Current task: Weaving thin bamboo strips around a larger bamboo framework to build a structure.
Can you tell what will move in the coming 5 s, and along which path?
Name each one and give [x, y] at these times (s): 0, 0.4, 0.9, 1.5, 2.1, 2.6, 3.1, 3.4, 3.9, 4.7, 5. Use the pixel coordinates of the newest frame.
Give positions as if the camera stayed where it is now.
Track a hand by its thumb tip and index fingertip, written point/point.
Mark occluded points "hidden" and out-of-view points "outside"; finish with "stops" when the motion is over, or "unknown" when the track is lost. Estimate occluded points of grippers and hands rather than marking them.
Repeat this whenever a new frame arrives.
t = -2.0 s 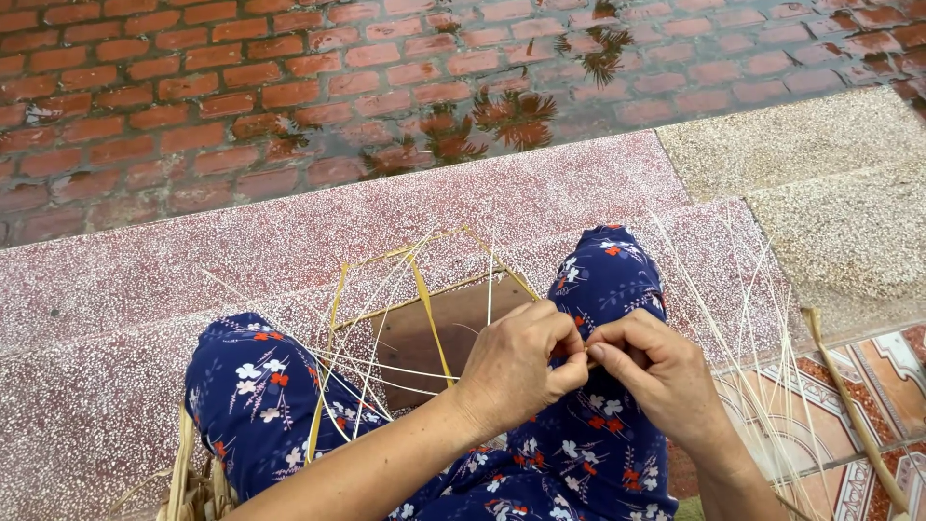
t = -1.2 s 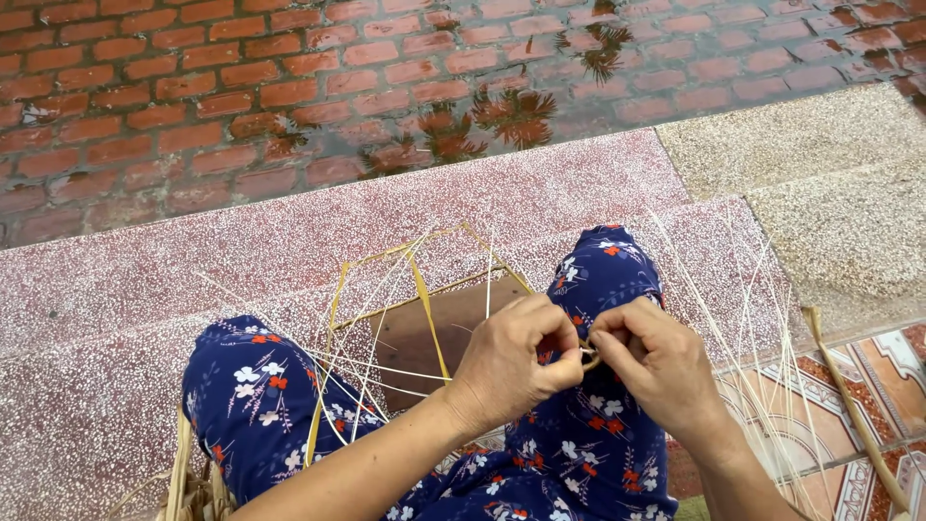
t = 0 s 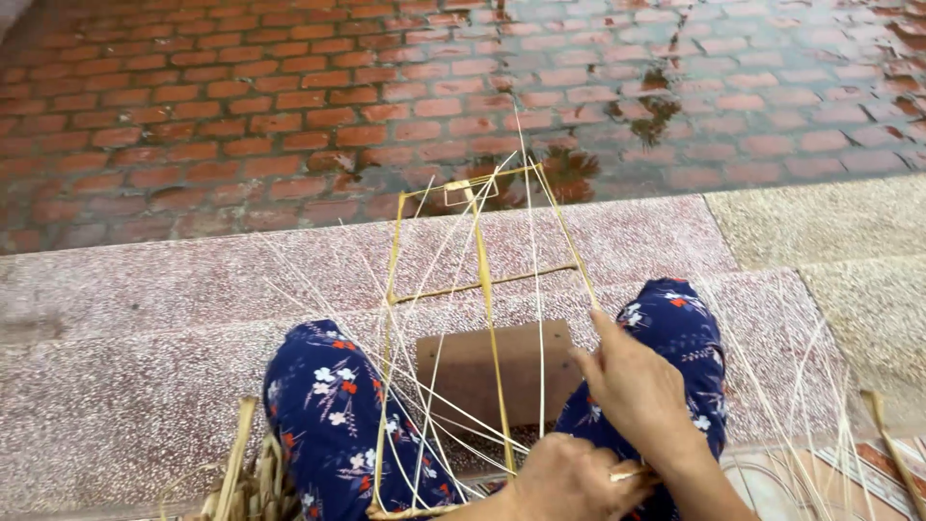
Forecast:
bamboo frame with thin white strips: [485, 282] [461, 242] [491, 158] [484, 161] [481, 168] [485, 158] [471, 167] [463, 176] stops
left hand: [639, 486]/[623, 479] [621, 460]/[600, 462] [586, 385]/[578, 387] [580, 383]/[576, 388] [395, 414]/[365, 382] [381, 351]/[358, 320] [536, 395]/[527, 372] [577, 349]/[569, 333] [563, 297]/[568, 306] [543, 104]/[556, 119] [565, 104]/[559, 120]
right hand: [579, 352]/[599, 315] [565, 224]/[561, 227] [626, 151]/[617, 132] [608, 150]/[599, 134] [611, 152]/[600, 138] [616, 155]/[604, 141] [606, 163]/[592, 148] [592, 172]/[578, 157] [605, 165]/[575, 163] [557, 193]/[544, 194] [543, 208]/[539, 212]

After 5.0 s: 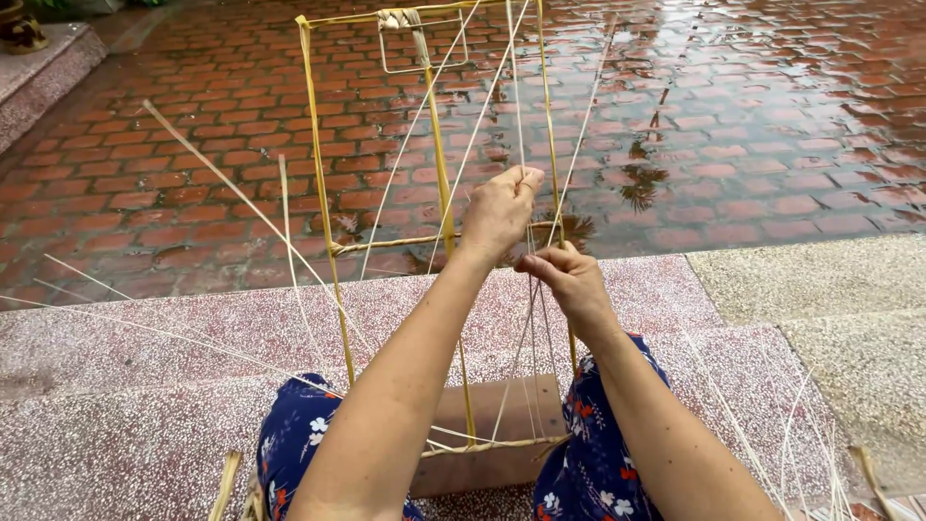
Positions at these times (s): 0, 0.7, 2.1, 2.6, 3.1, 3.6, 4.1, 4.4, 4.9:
bamboo frame with thin white strips: [449, 237] [449, 235] [361, 241] [366, 277] [374, 280] [393, 281] [394, 275] [391, 277] [376, 277]
left hand: [539, 173]/[536, 186] [544, 262]/[529, 242] [437, 204]/[447, 195] [531, 366]/[515, 305] [552, 432]/[549, 422] [547, 430]/[555, 425] [544, 391]/[543, 378] [528, 354]/[521, 346] [513, 352]/[519, 340]
right hand: [524, 263]/[521, 266] [545, 249]/[537, 260] [575, 406]/[580, 391] [587, 412]/[593, 405] [600, 402]/[603, 403] [543, 339]/[549, 338] [508, 326]/[513, 335] [522, 330]/[515, 324] [534, 396]/[531, 380]

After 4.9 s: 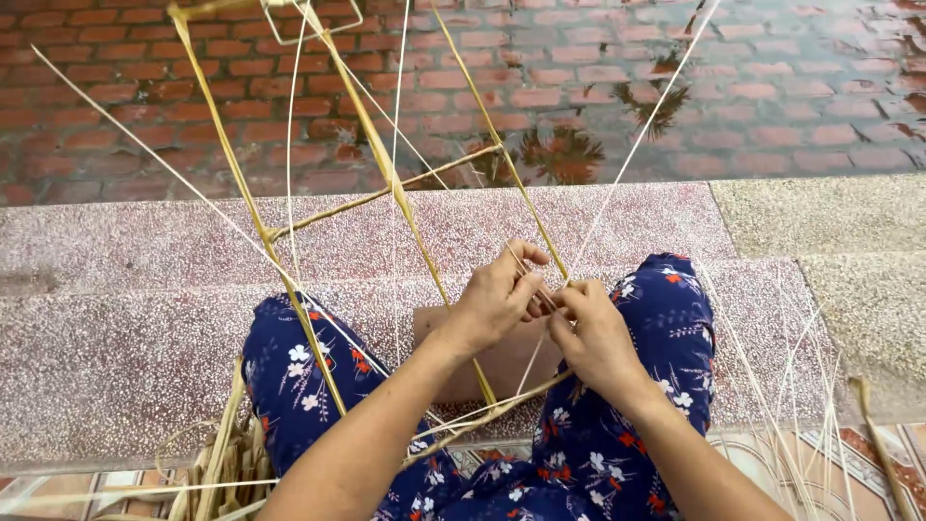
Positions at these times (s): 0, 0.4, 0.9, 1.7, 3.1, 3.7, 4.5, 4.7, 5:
bamboo frame with thin white strips: [395, 187] [404, 195] [405, 179] [403, 180] [408, 192] [414, 191] [436, 183] [426, 184] [426, 180]
left hand: [536, 272]/[542, 261] [488, 415]/[484, 390] [512, 363]/[515, 355] [529, 387]/[518, 390] [469, 209]/[468, 191] [489, 231]/[500, 219] [493, 230]/[499, 207] [462, 209]/[478, 204] [465, 235]/[481, 248]
right hand: [552, 317]/[551, 302] [574, 307]/[575, 299] [582, 317]/[581, 305] [581, 322]/[582, 313] [580, 327]/[578, 304] [572, 340]/[606, 281] [561, 369]/[560, 364] [568, 372]/[563, 380] [589, 369]/[581, 376]

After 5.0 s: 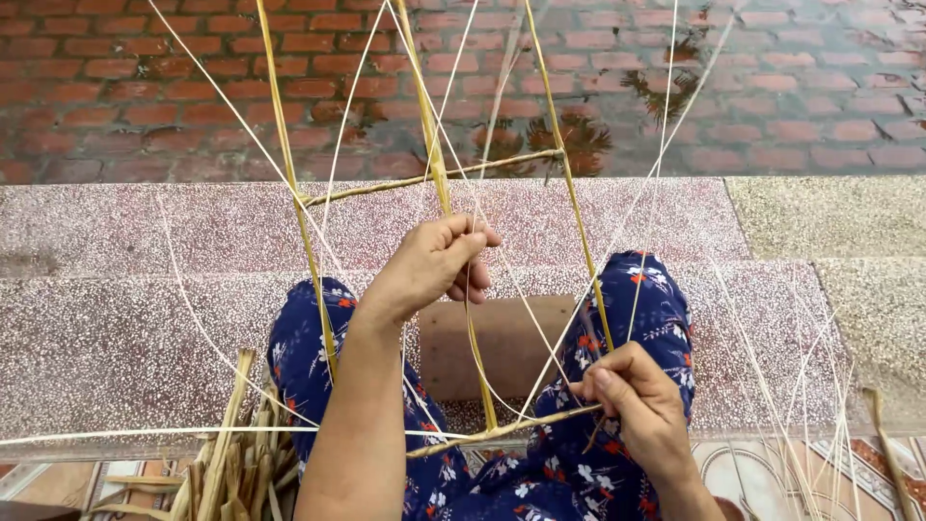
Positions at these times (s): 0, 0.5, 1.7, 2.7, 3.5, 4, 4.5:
bamboo frame with thin white strips: [438, 175] [441, 179] [428, 175] [419, 166] [420, 167] [437, 169] [440, 173]
left hand: [477, 233]/[494, 246] [487, 225]/[496, 224] [480, 223]/[493, 212] [519, 215]/[547, 212] [536, 216]/[548, 196] [385, 282]/[371, 261] [414, 451]/[395, 434]
right hand: [602, 374]/[593, 381] [556, 268]/[546, 243] [681, 274]/[672, 254] [535, 392]/[557, 363] [444, 430]/[460, 384] [478, 392]/[481, 364] [483, 390]/[464, 377]

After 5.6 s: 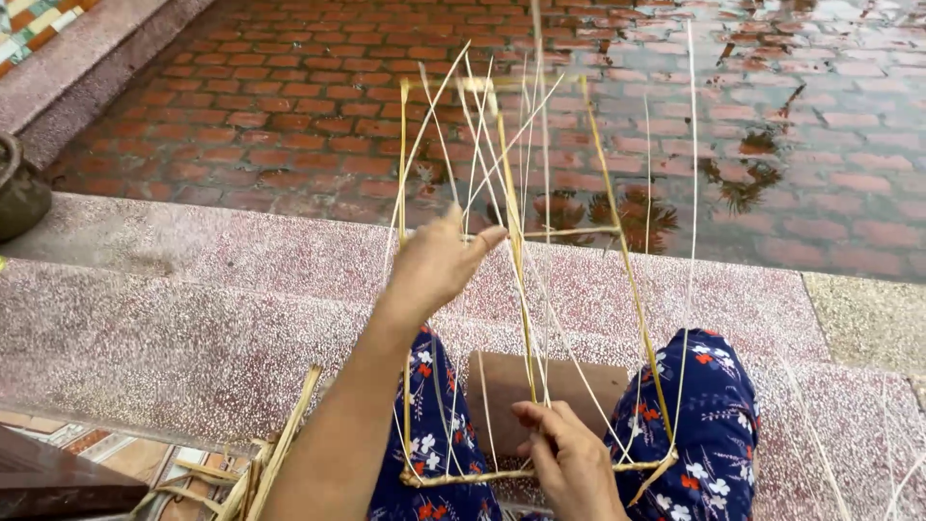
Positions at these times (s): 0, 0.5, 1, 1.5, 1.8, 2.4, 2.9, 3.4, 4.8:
bamboo frame with thin white strips: [517, 236] [547, 193] [609, 159] [609, 180] [603, 180] [606, 186] [594, 200] [569, 252] [542, 371]
long dried plant stalk: [285, 441] [285, 441] [285, 441] [285, 441] [285, 441] [285, 441] [307, 443] [287, 422] [475, 438]
left hand: [493, 227]/[451, 211] [413, 222]/[410, 206] [464, 188]/[465, 168] [406, 303]/[398, 269] [460, 344]/[457, 325] [247, 384]/[240, 385] [334, 426]/[314, 409] [270, 358]/[278, 352] [466, 444]/[472, 445]
right hand: [539, 435]/[520, 406] [542, 399]/[528, 371] [568, 368]/[558, 337] [571, 384]/[556, 357] [570, 386]/[557, 358] [570, 387]/[559, 357] [569, 388]/[558, 355] [577, 400]/[565, 367] [554, 435]/[560, 389]

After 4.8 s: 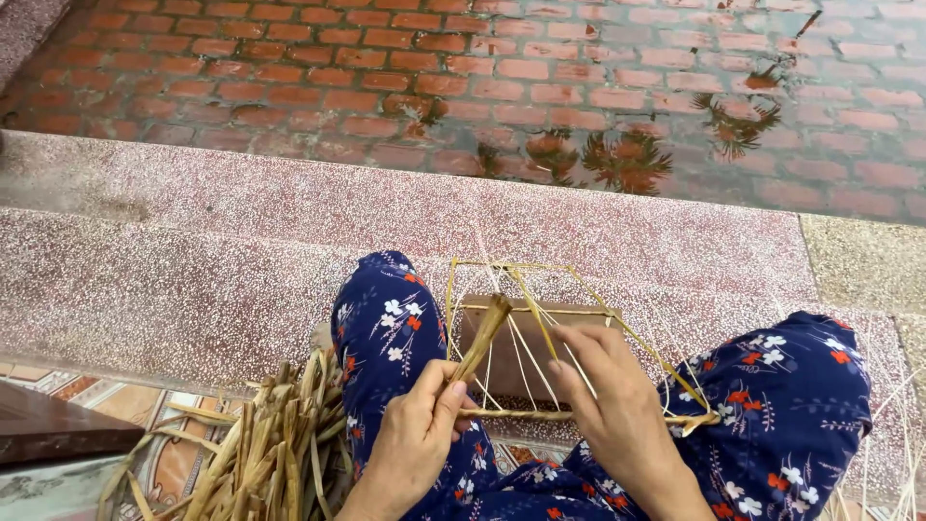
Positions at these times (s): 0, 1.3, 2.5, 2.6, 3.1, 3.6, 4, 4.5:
bamboo frame with thin white strips: [535, 308] [532, 306] [642, 136] [645, 134] [686, 103] [738, 83] [690, 94] [817, 109]
long dried plant stalk: [466, 369] [738, 399] [682, 423] [664, 410] [634, 383] [658, 365] [649, 369] [575, 359]
left hand: [459, 382]/[466, 383] [450, 387]/[452, 385] [482, 375]/[471, 353] [489, 377]/[475, 355] [479, 364]/[468, 345] [477, 330]/[470, 310] [480, 339]/[471, 319] [474, 338]/[464, 319]
right hand: [547, 370]/[554, 326] [565, 386]/[572, 390] [519, 406]/[489, 371] [477, 400]/[457, 368] [484, 369]/[473, 340] [508, 307]/[489, 275] [509, 295]/[513, 290] [579, 361]/[568, 334]

